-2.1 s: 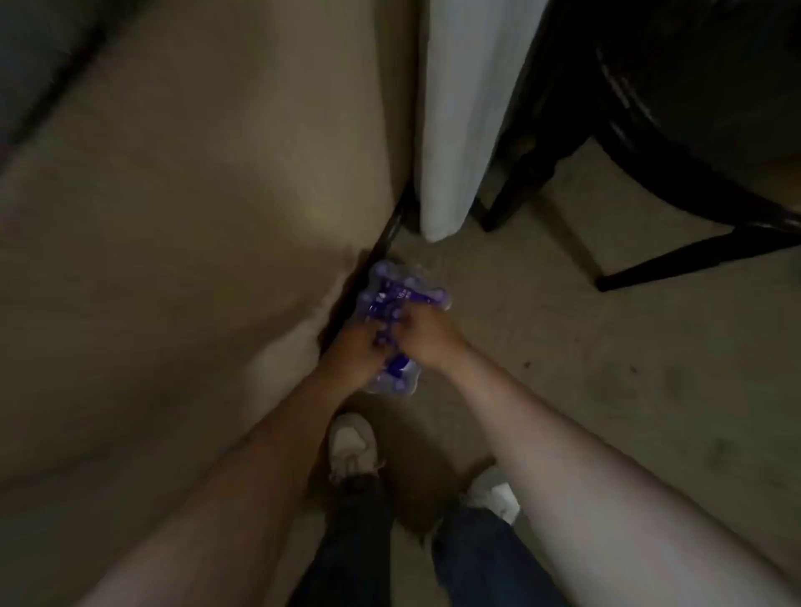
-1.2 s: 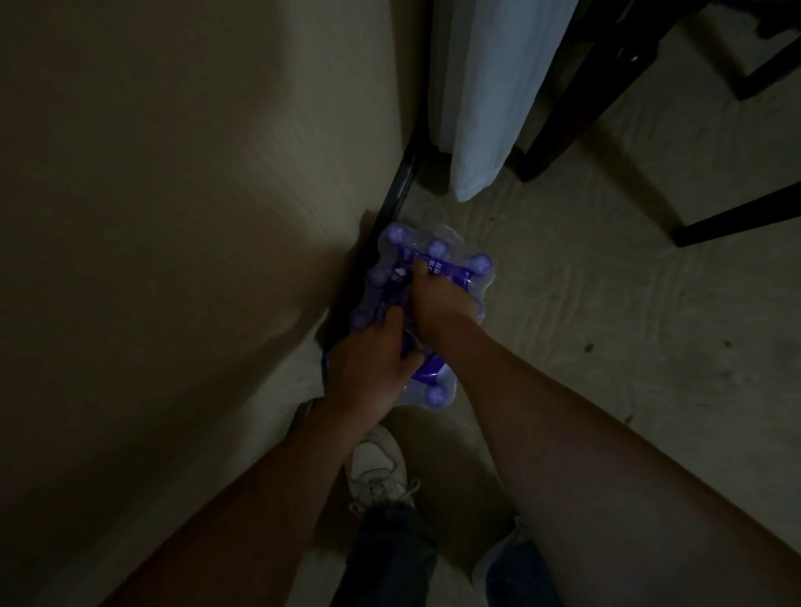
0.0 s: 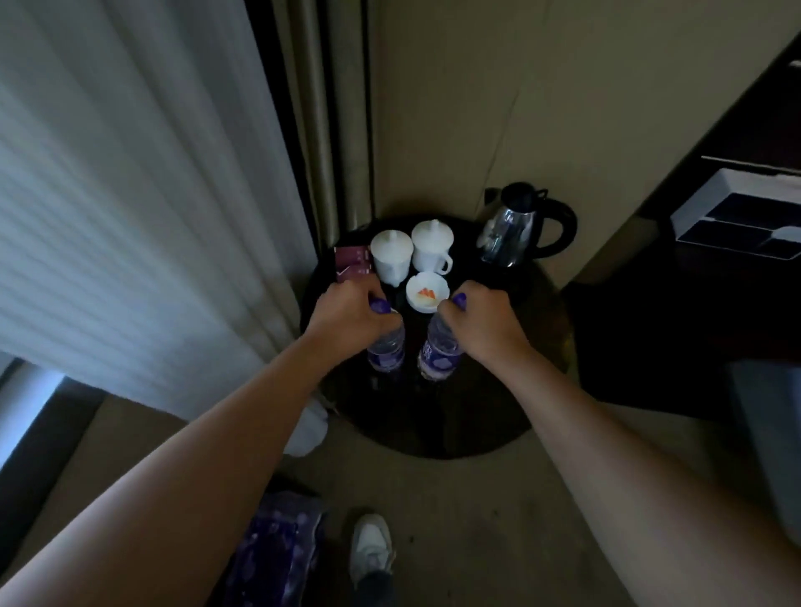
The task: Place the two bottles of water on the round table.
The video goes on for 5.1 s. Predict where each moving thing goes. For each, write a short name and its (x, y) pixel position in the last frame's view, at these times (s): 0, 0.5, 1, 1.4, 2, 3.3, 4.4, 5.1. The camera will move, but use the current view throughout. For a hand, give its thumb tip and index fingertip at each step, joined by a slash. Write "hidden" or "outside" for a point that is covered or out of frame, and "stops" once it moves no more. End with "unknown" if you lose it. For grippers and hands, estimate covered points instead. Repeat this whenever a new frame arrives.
water bottle with purple cap and label: (386, 339) (395, 314) (385, 308) (391, 311) (408, 306) (399, 325) (419, 158) (432, 196)
water bottle with purple cap and label: (443, 343) (440, 328) (443, 329) (444, 326) (445, 321) (445, 323) (458, 165) (463, 211)
left hand: (398, 319)/(382, 312) (425, 285)/(400, 268) (406, 278)/(399, 265) (420, 281)/(403, 282) (431, 302)/(416, 278) (436, 301)/(426, 297) (449, 114)/(437, 108) (459, 163)/(451, 159)
right hand: (442, 301)/(454, 310) (429, 279)/(440, 280) (426, 307)/(444, 287) (430, 313)/(442, 291) (427, 309)/(446, 294) (427, 303)/(438, 295) (446, 83)/(465, 94) (452, 154)/(474, 154)

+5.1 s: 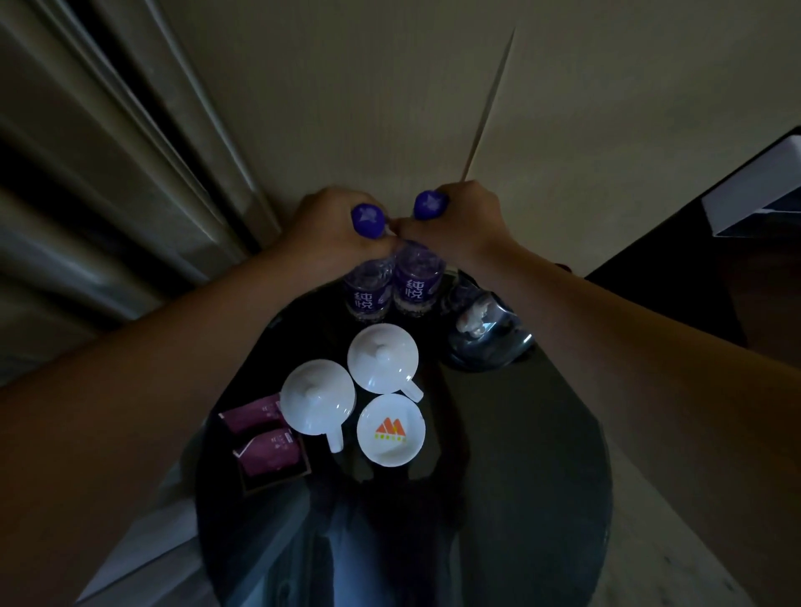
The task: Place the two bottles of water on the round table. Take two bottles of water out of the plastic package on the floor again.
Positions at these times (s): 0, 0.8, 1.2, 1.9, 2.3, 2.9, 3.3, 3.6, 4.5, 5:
water bottle with purple cap and label: (421, 260) (416, 275) (417, 282) (424, 281) (422, 279) (418, 257) stops
left hand: (402, 246)/(387, 235) (382, 269)/(376, 242) (385, 278)/(374, 255) (393, 282)/(377, 239) (345, 309)/(302, 251) outside outside outside outside outside
right hand: (388, 225)/(428, 224) (393, 246)/(405, 239) (407, 265)/(409, 243) (405, 274)/(407, 235) (395, 251)/(403, 223) unknown

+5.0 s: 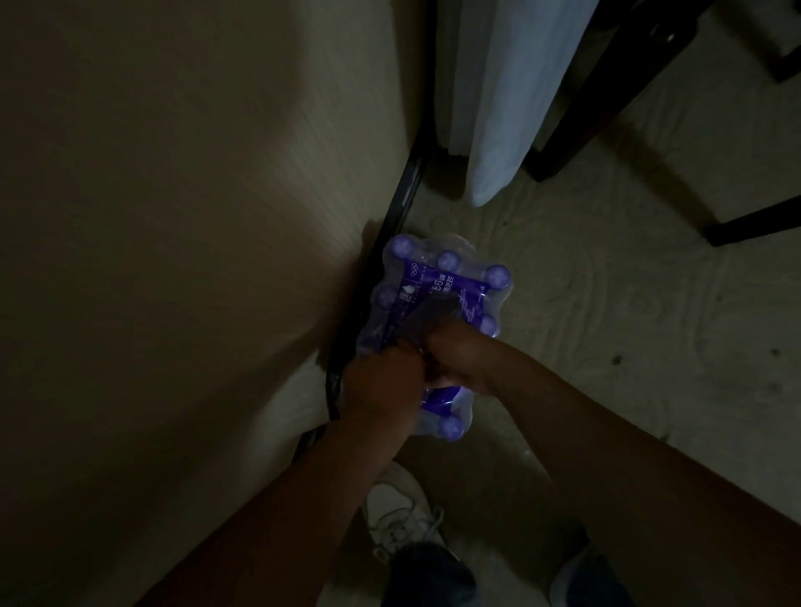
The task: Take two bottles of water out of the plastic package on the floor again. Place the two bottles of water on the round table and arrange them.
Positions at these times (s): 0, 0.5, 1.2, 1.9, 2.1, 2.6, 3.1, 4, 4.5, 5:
left hand: (411, 353)/(402, 354) (410, 409)/(408, 387) (425, 380)/(419, 349) unknown
right hand: (392, 286)/(395, 282) (395, 327)/(402, 315) (447, 302)/(459, 273) unknown

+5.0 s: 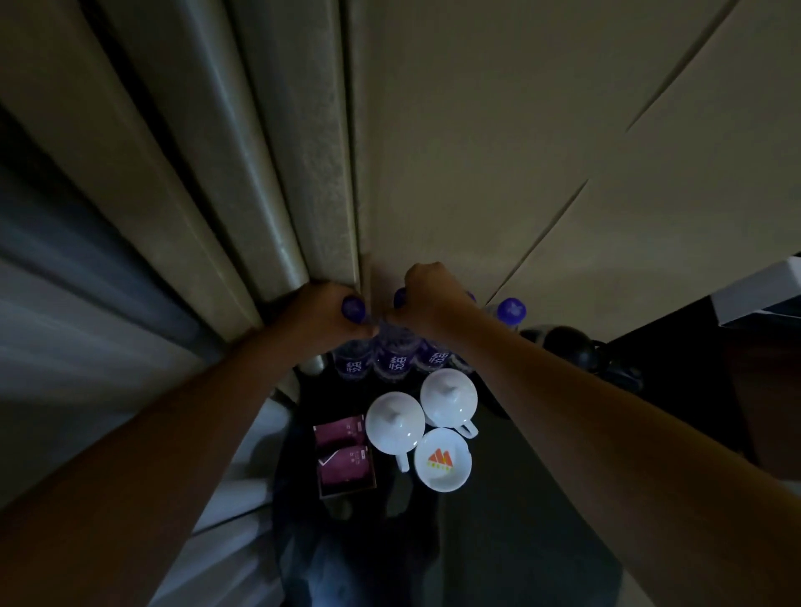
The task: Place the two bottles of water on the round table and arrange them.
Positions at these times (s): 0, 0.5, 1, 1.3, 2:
water bottle with purple cap and label: (354, 342) (352, 347) (350, 354) (351, 353) (355, 363)
left hand: (379, 334)/(364, 326) (362, 357)/(362, 325) (362, 360)/(359, 327) (362, 361)/(363, 326) (383, 352)/(354, 272)
right hand: (380, 315)/(413, 302) (389, 347)/(386, 309) (387, 347)/(385, 312) (389, 350)/(385, 307) (415, 350)/(409, 304)

